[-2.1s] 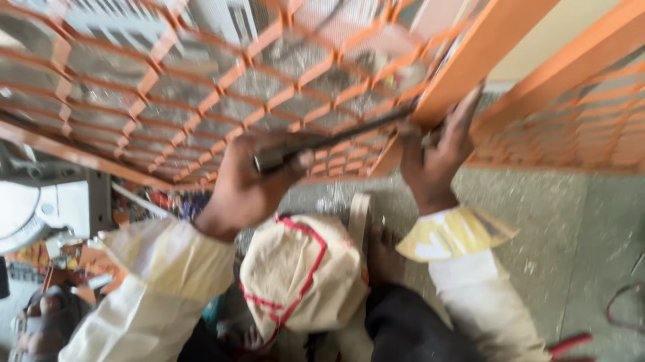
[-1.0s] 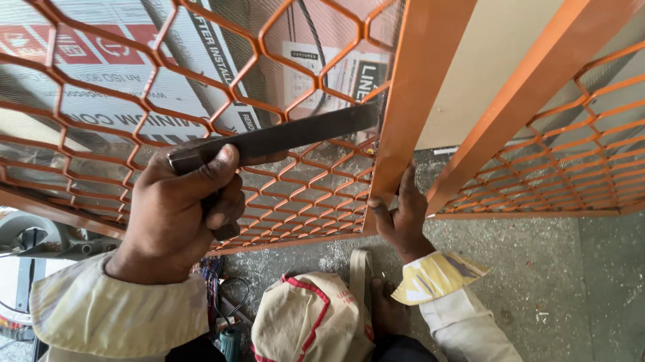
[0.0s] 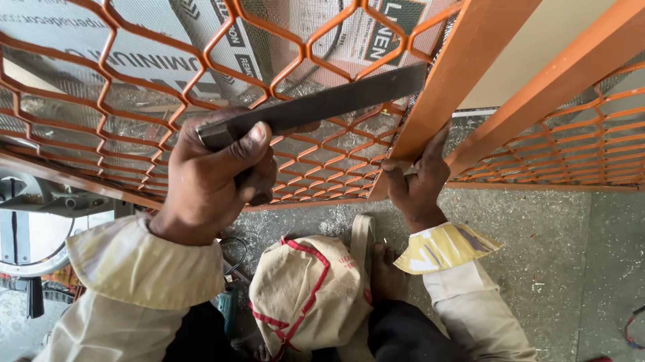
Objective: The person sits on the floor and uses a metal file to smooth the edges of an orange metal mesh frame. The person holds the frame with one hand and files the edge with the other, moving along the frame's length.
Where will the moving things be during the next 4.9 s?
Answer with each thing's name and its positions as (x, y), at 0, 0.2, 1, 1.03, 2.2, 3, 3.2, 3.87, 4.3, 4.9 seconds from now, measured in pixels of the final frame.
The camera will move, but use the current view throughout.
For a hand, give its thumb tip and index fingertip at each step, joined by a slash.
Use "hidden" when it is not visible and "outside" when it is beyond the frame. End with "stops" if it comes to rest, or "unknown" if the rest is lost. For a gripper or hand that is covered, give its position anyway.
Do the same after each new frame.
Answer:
dark flat L-shaped metal tool (file): (312, 108) (310, 104) (325, 126) (324, 126) (222, 50) outside outside outside outside hidden
left hand: (260, 132)/(273, 145) (265, 126)/(282, 132) (292, 146)/(304, 141) (291, 146)/(303, 141) (130, 80)/(165, 112) outside unknown
right hand: (386, 159)/(449, 121) (382, 158)/(449, 121) (392, 147)/(469, 115) (391, 148)/(469, 116) (451, 84)/outside outside outside outside outside outside

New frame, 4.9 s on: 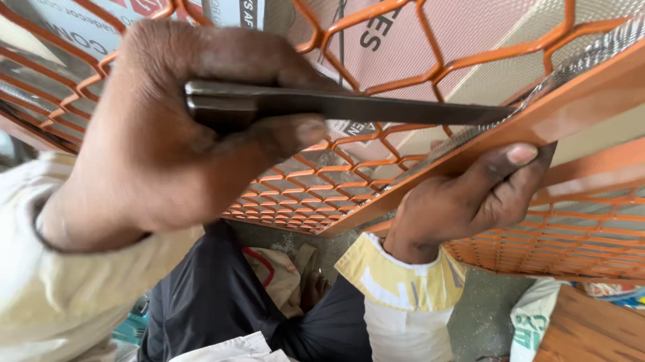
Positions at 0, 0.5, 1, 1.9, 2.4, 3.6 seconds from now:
dark flat L-shaped metal tool (file): (348, 107) (368, 120) (268, 158) (328, 160) (319, 173) (305, 203)
left hand: (309, 129)/(313, 117) (329, 149)/(326, 146) (231, 151)/(240, 160) (306, 167)/(316, 142) (280, 196)/(291, 188) (266, 230)/(277, 219)
right hand: (533, 151)/(496, 131) (535, 146)/(519, 106) (511, 146)/(520, 104) (541, 151)/(519, 125) (573, 177)/(601, 140) (584, 173)/(604, 147)

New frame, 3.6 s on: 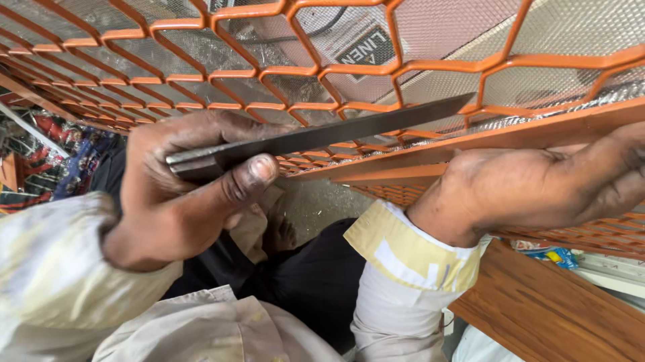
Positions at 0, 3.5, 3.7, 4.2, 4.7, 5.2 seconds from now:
dark flat L-shaped metal tool (file): (321, 136) (330, 138) (317, 166) (192, 138) (16, 117) outside
left hand: (266, 167)/(278, 153) (307, 159)/(339, 137) (308, 176)/(319, 155) (156, 154)/(160, 137) outside outside

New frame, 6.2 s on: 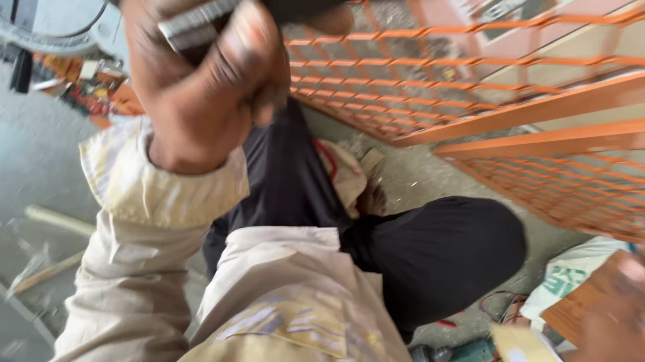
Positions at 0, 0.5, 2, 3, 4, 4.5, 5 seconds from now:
dark flat L-shaped metal tool (file): (222, 16) hidden hidden hidden hidden hidden outside
right hand: (572, 241)/outside outside outside outside outside outside outside

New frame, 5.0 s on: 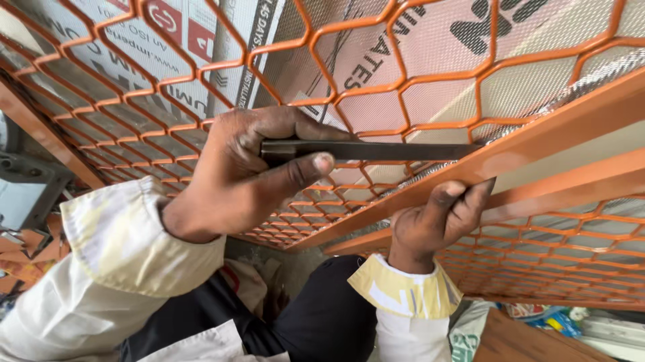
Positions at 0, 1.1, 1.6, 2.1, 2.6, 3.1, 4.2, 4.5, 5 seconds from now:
dark flat L-shaped metal tool (file): (371, 151) (134, 189) (126, 198) (147, 271) outside hidden hidden hidden hidden
left hand: (323, 164)/(333, 148) (98, 223)/(101, 215) (86, 227)/(90, 214) (63, 338)/(80, 311) outside unknown
right hand: (454, 187)/(488, 154) (565, 144)/(568, 107) outside unknown

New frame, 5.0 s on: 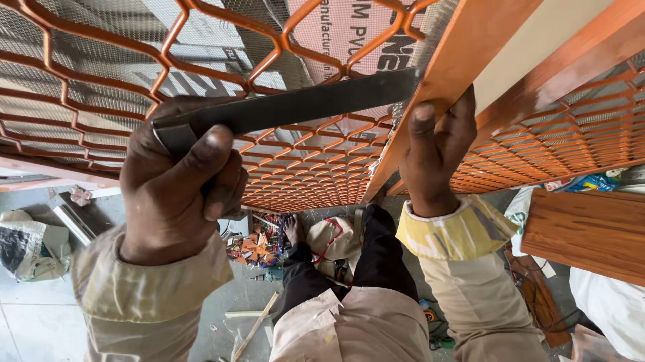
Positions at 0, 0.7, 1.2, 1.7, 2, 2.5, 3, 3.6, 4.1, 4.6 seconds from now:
dark flat L-shaped metal tool (file): (287, 107) (345, 110) (305, 120) (308, 100) (311, 151) (304, 139) (302, 133) (329, 158) (326, 155) (293, 174)
left hand: (217, 126)/(230, 119) (286, 154)/(283, 147) (242, 163)/(253, 163) (273, 131)/(278, 114) (271, 183)/(282, 188) (261, 167)/(268, 160) (256, 152)/(264, 160) (296, 175)/(302, 162) (285, 186)/(293, 181) (297, 173)/(302, 157)
right hand: (424, 111)/(436, 70) (425, 112)/(452, 68) (429, 110)/(453, 59) (427, 106)/(457, 59) (426, 117)/(455, 63) (430, 114)/(455, 66) (433, 110)/(452, 65) (450, 101)/(476, 63) (465, 103)/(493, 66) (451, 119)/(477, 96)

